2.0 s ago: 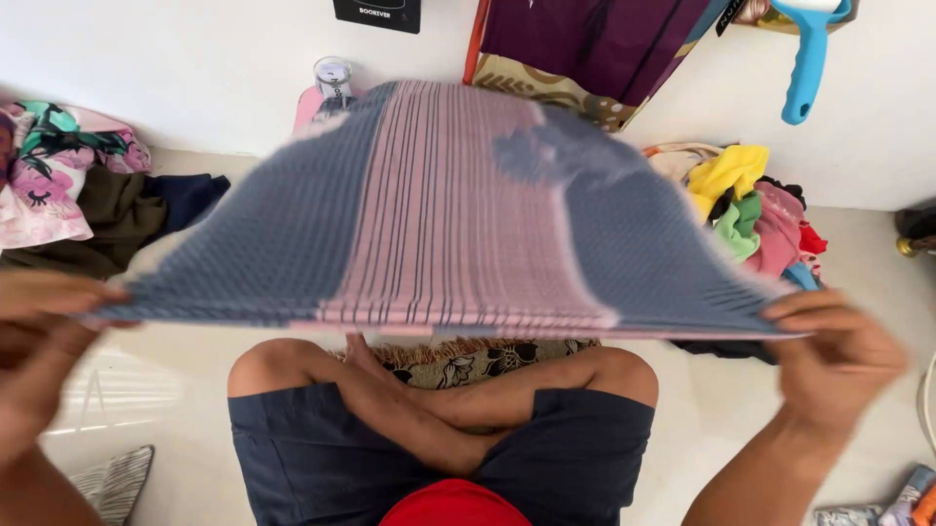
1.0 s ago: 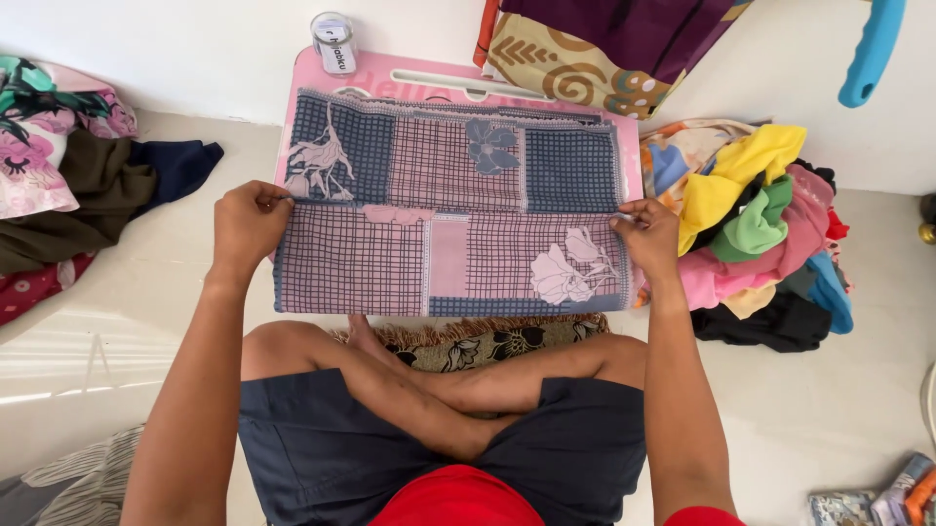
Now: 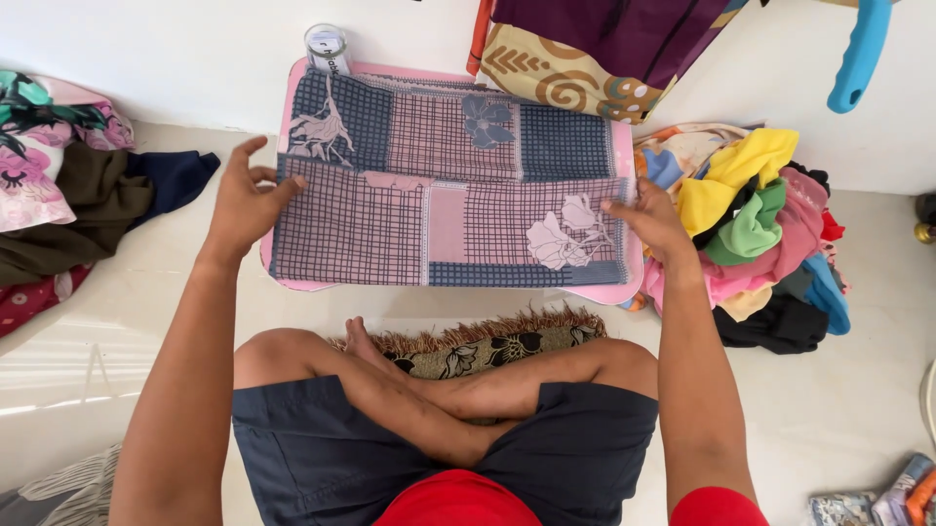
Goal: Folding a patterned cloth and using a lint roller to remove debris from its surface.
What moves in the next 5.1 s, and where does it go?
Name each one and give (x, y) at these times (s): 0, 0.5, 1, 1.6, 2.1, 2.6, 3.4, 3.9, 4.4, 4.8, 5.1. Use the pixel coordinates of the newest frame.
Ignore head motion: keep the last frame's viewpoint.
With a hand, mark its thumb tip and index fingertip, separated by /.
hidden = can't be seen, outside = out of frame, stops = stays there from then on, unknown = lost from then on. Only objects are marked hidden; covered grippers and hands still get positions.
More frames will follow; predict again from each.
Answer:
pink and blue patterned cloth: (453, 181) (450, 188) (451, 192) (447, 191) (444, 186) (440, 174) (446, 180) (440, 188) (438, 191) (438, 186) (429, 186)
left hand: (298, 185)/(264, 143) (292, 244)/(259, 192) (285, 248)/(270, 198) (278, 245)/(253, 213) (311, 196)/(294, 163) (296, 170)/(290, 155) (294, 253)/(250, 193) (278, 267)/(261, 228) (271, 275)/(246, 241) (267, 279)/(245, 244) (302, 251)/(288, 222)
right hand: (604, 203)/(614, 185) (614, 256)/(635, 197) (617, 272)/(631, 221) (619, 270)/(633, 224) (583, 207)/(575, 186) (593, 203)/(599, 191) (596, 211)/(623, 181) (560, 236)/(585, 205) (583, 211)/(592, 179) (583, 197)/(583, 188) (538, 206)/(548, 172)

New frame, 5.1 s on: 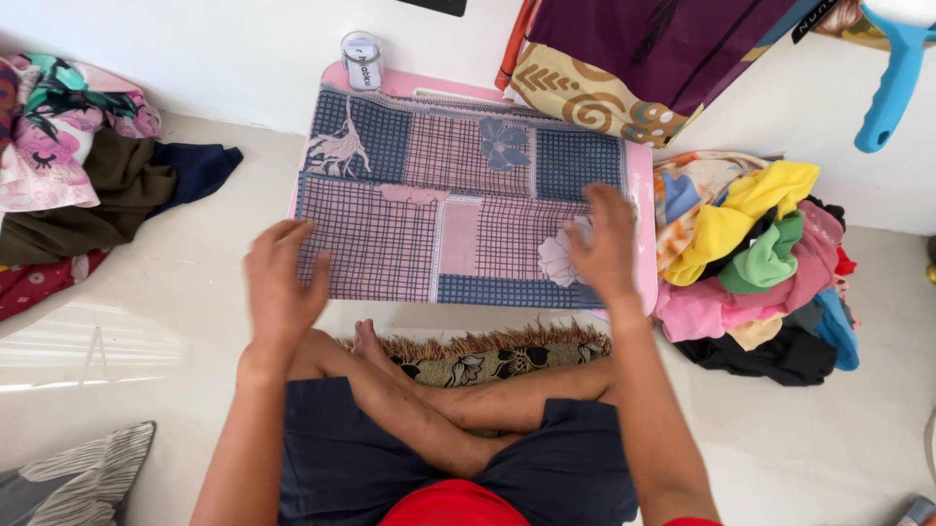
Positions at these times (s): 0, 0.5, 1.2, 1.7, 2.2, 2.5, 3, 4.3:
blue lint roller: (904, 58) (904, 58) (904, 58) (904, 58) (904, 58) (904, 58) outside (588, 222)
left hand: (330, 250)/(320, 220) (449, 227)/(422, 184) (375, 212)/(343, 176) (374, 215)/(339, 178) (380, 225)/(341, 183) (363, 227)/(330, 187) (375, 225)/(338, 183) (357, 208)/(326, 174)
right hand: (563, 222)/(576, 189) (509, 226)/(529, 189) (585, 212)/(617, 182) (594, 224)/(629, 192) (650, 234)/(661, 215) (896, 174)/(910, 182) outside (598, 237)/(599, 220)

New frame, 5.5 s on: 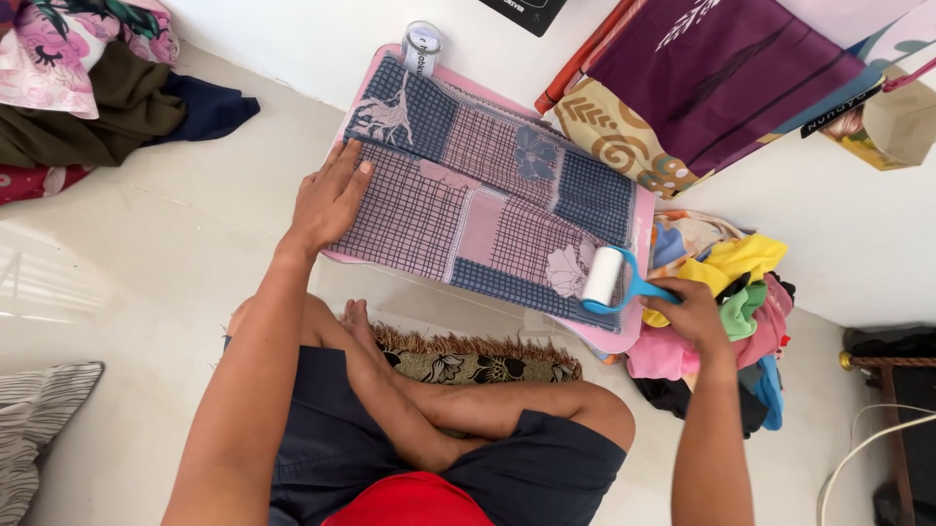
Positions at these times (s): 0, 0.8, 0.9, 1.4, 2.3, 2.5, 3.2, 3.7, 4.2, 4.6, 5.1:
blue lint roller: (632, 286) (501, 252) (551, 273) (508, 250) (536, 239) (482, 216) (613, 257) (532, 255) (456, 252) (637, 308) (456, 209)
left hand: (367, 158)/(357, 143) (349, 148)/(352, 140) (346, 147)/(351, 141) (229, 172)/(276, 154) (336, 195)/(351, 191) (333, 195)/(347, 191) (340, 221)/(349, 201) (334, 217)/(347, 201) (333, 223)/(345, 200) (325, 221)/(315, 181) (323, 208)/(327, 184)
right hand: (641, 302)/(645, 286) (510, 273)/(514, 255) (561, 294)/(566, 276) (515, 275)/(520, 257) (542, 255)/(544, 240) (489, 227)/(490, 213) (629, 275)/(635, 259) (550, 276)/(555, 260) (481, 278)/(482, 258) (659, 330)/(662, 314) (470, 231)/(473, 213)

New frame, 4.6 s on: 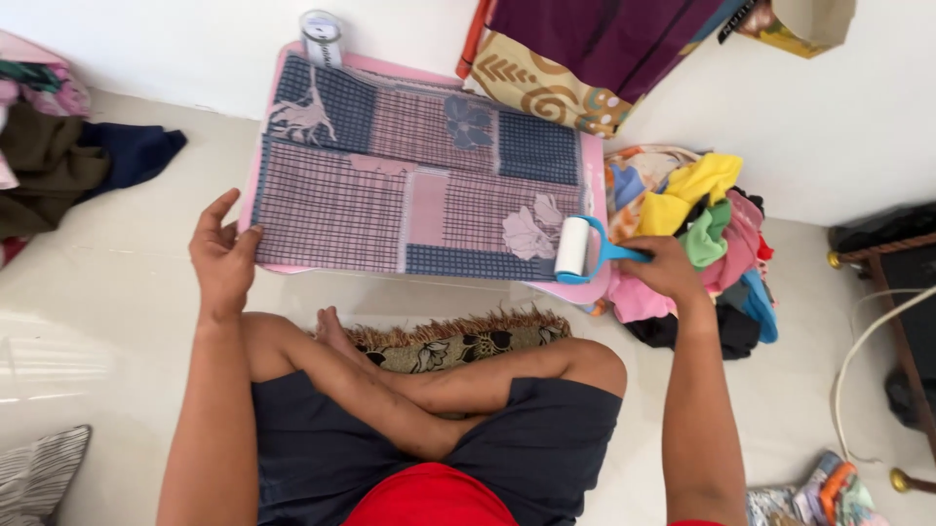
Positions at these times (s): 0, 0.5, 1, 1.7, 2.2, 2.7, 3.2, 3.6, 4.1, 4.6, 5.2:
blue lint roller: (600, 251) (390, 191) (457, 185) (435, 210) (373, 220) (567, 239) (342, 185) (324, 178) (311, 194) (387, 186) (583, 241)
left hand: (257, 231)/(235, 193) (245, 218)/(244, 193) (264, 227)/(250, 198) (235, 229)/(238, 200) (253, 235)/(223, 194) (259, 223)/(244, 221) (262, 231)/(238, 248) (262, 233)/(241, 221) (238, 235)/(234, 221) (266, 233)/(265, 221) (260, 235)/(260, 224)
right hand: (617, 266)/(617, 250) (407, 210)/(408, 192) (475, 203)/(477, 184) (452, 230)/(452, 210) (394, 239)/(394, 218) (580, 255)/(582, 238) (365, 203)/(364, 187) (343, 191)/(343, 179) (337, 210)/(335, 203) (411, 202)/(408, 185) (597, 258)/(597, 242)

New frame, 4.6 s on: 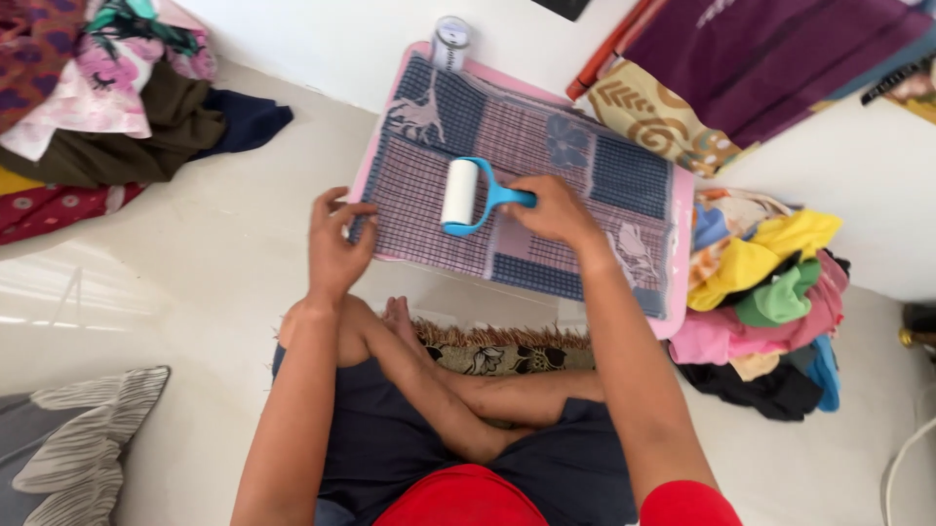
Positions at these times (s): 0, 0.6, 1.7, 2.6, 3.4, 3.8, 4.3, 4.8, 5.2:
pink and blue patterned cloth: (521, 178) (524, 189) (529, 191) (506, 202) (553, 194) (543, 211) (531, 220) (525, 209) (515, 210)
blue lint roller: (488, 196) (668, 282) (679, 311) outside outside stops
left hand: (372, 223)/(374, 212) (361, 222)/(364, 213) (360, 221)/(363, 213) (329, 214)/(332, 209) (426, 281)/(427, 243) (398, 271)/(414, 264) (400, 295)/(405, 262) (458, 223)/(444, 170) (432, 135)/(409, 92)
right hand: (509, 216)/(507, 198) (679, 301)/(682, 285) (690, 332)/(691, 317) outside (703, 302)/(753, 258) (645, 339)/(646, 306) (642, 353)/(647, 316) (619, 263)/(636, 231) (657, 217)/(665, 187)

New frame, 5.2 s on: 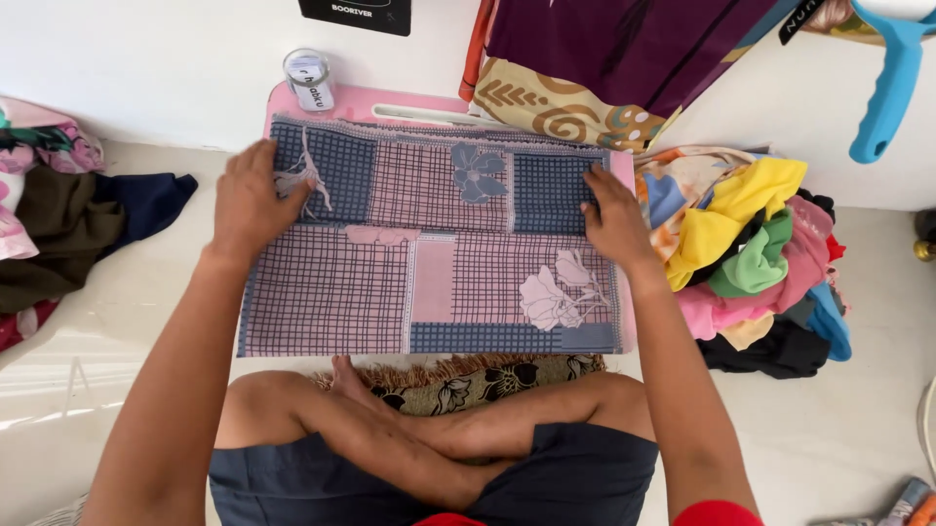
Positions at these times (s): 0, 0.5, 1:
left hand: (312, 183)/(274, 143) (297, 136)/(280, 126) (232, 158)/(227, 144)
right hand: (582, 207)/(582, 173) (592, 177)/(601, 162) (658, 225)/(672, 203)

